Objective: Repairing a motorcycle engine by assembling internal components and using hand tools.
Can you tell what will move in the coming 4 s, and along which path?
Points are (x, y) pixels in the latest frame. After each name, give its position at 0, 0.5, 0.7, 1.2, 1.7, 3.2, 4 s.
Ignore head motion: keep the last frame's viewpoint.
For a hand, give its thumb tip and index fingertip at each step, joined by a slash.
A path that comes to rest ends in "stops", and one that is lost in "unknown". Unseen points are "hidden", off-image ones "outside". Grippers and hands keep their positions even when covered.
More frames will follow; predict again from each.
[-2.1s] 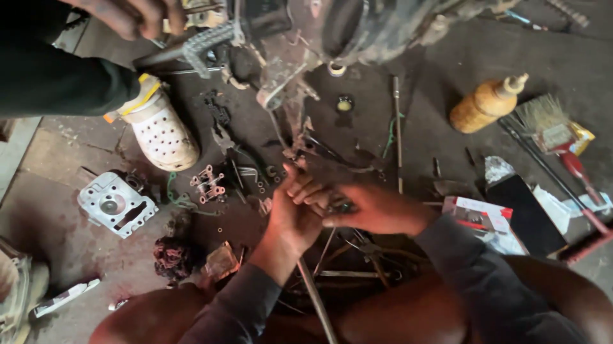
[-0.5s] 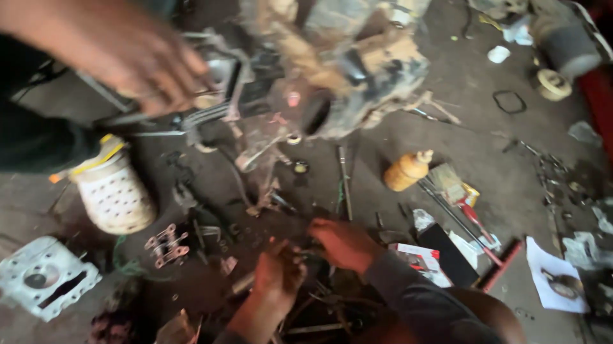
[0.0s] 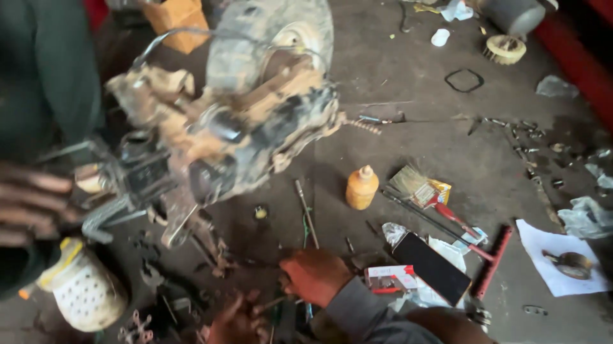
right hand: (288, 293)/(290, 275) (296, 278)/(301, 268) (309, 262)/(314, 252) (338, 270)/(332, 255) (328, 273)/(324, 253) (330, 279)/(332, 261) (341, 274)/(337, 256)

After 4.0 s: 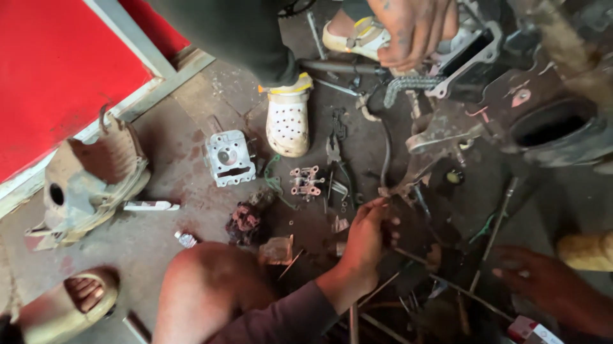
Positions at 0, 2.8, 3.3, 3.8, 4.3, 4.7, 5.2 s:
left hand: (383, 209)/(388, 202) (389, 243)/(398, 253) (383, 224)/(387, 237) (383, 224)/(385, 236) (376, 226)/(382, 239) (375, 226)/(380, 234) (380, 227)/(387, 226)
right hand: (495, 273)/(497, 256) (476, 264)/(479, 252) (492, 284)/(492, 262) (493, 287)/(492, 263) (494, 292)/(492, 269) (495, 292)/(492, 269) (483, 289)/(477, 266)

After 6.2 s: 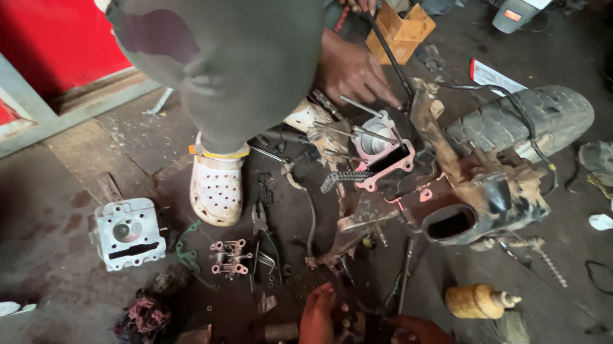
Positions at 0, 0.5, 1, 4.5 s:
left hand: (326, 289)/(329, 284) (323, 291)/(327, 289) (329, 287)/(336, 287) (341, 277)/(349, 272)

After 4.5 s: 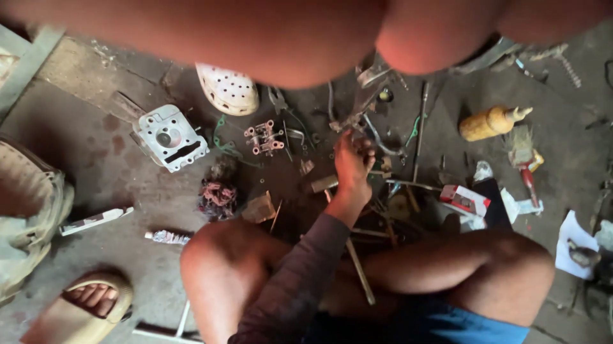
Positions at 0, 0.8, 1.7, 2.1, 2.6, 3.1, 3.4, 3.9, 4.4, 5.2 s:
left hand: (348, 135)/(355, 129) (333, 135)/(342, 128) (332, 133)/(341, 126) (328, 131)/(338, 135) (327, 133)/(337, 135) (333, 130)/(342, 135) (329, 132)/(339, 139) (326, 134)/(336, 140) (325, 135)/(334, 139) (318, 139)/(325, 147)

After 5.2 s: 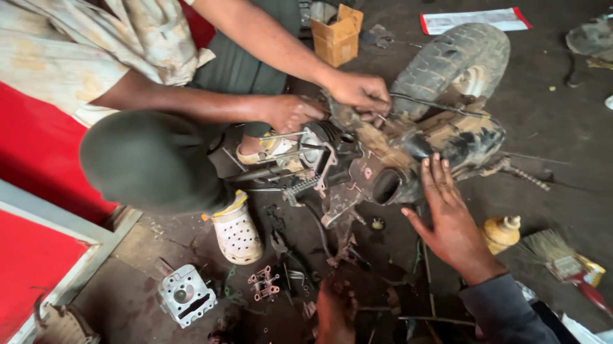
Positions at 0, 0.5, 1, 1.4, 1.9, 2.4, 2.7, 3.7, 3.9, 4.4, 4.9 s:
left hand: (330, 275)/(338, 282) (311, 245)/(297, 234) (289, 203)/(281, 196) (286, 201)/(281, 197) (283, 201)/(272, 194) (285, 204)/(271, 188) stops

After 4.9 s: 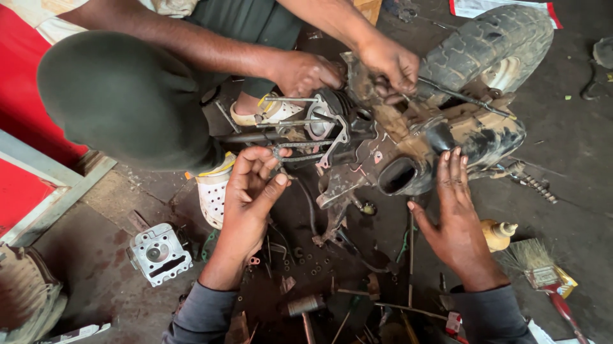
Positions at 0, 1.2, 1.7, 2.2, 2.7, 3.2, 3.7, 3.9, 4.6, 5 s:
metal timing chain: (300, 151) (302, 151) (300, 150) (290, 155) (262, 169) (256, 176) (255, 177) (257, 175) (265, 172) (271, 175)
left hand: (285, 179)/(272, 158) (286, 179)/(272, 156) (286, 179)/(272, 155) (277, 184)/(261, 157) (264, 189)/(252, 161) (265, 191)/(254, 165) (263, 190)/(252, 163) (266, 188)/(255, 162) (273, 184)/(260, 160) (271, 186)/(262, 167)
right hand: (411, 205)/(448, 152) (412, 205)/(449, 153) (412, 203)/(448, 150) (444, 164)/(458, 133) (420, 83)/(411, 104) (407, 88)/(400, 100) (388, 101)/(384, 104) (393, 98)/(388, 103) (395, 102)/(394, 80) (400, 103)/(399, 83)

